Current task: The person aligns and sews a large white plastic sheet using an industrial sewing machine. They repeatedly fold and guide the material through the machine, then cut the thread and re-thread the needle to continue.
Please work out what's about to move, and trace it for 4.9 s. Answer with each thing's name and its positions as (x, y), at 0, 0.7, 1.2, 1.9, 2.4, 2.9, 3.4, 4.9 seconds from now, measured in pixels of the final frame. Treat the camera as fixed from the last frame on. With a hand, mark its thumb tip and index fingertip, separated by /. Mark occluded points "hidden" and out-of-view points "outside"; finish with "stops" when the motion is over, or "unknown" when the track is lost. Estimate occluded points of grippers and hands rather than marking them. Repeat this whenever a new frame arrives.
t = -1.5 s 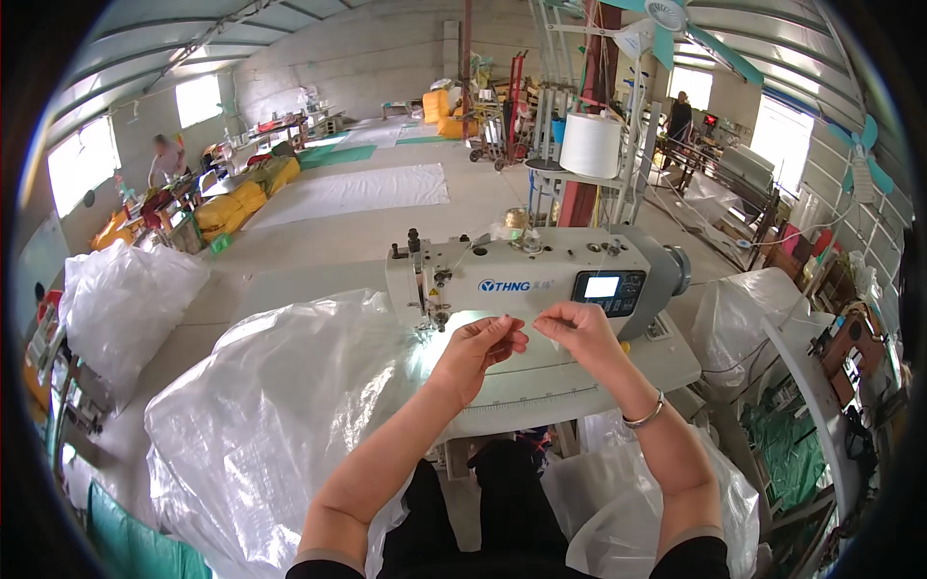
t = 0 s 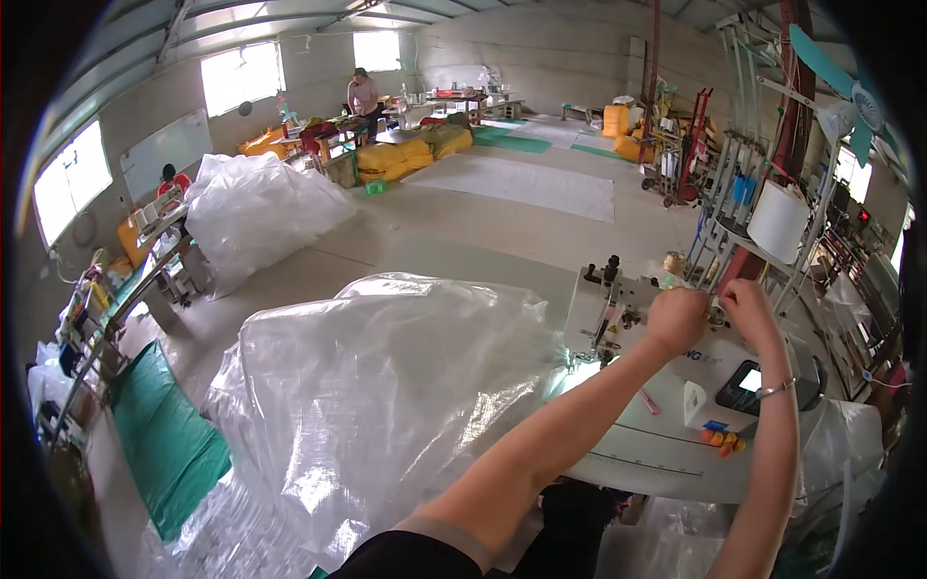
right hand: (725, 303)/(728, 304) (723, 316)/(726, 317) (727, 314)/(729, 314) (720, 312)/(722, 312) (725, 316)/(726, 316) (729, 312)/(730, 310) (725, 306)/(728, 307) (713, 318)/(711, 317)

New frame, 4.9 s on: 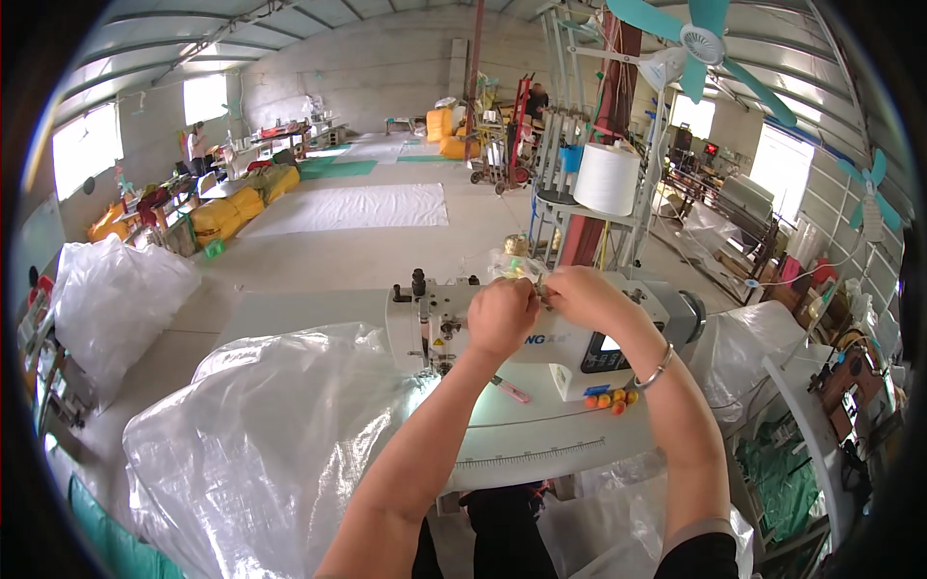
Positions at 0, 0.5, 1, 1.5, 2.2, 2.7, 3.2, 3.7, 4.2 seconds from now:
large translucent white plastic sheet: (268, 449) (268, 449) (268, 449) (268, 449) (289, 474) (288, 472) (292, 474) stops
white sewing thread: (540, 287) (549, 285) (596, 274) (522, 357) hidden hidden hidden hidden hidden
left hand: (533, 300)/(526, 300) (535, 299)/(527, 299) (534, 300)/(527, 301) (509, 359)/(507, 359) (445, 503)/(436, 480) (443, 495)/(428, 472) (458, 499)/(452, 492) (477, 516)/(471, 510) (473, 474)/(471, 462)
right hand: (558, 295)/(556, 294) (570, 285)/(558, 278) (654, 270)/(661, 262) (747, 519)/(761, 482) (464, 525)/(463, 517) (426, 527)/(420, 527) (473, 494)/(458, 491) (469, 486)/(458, 496) (472, 495)/(467, 493)

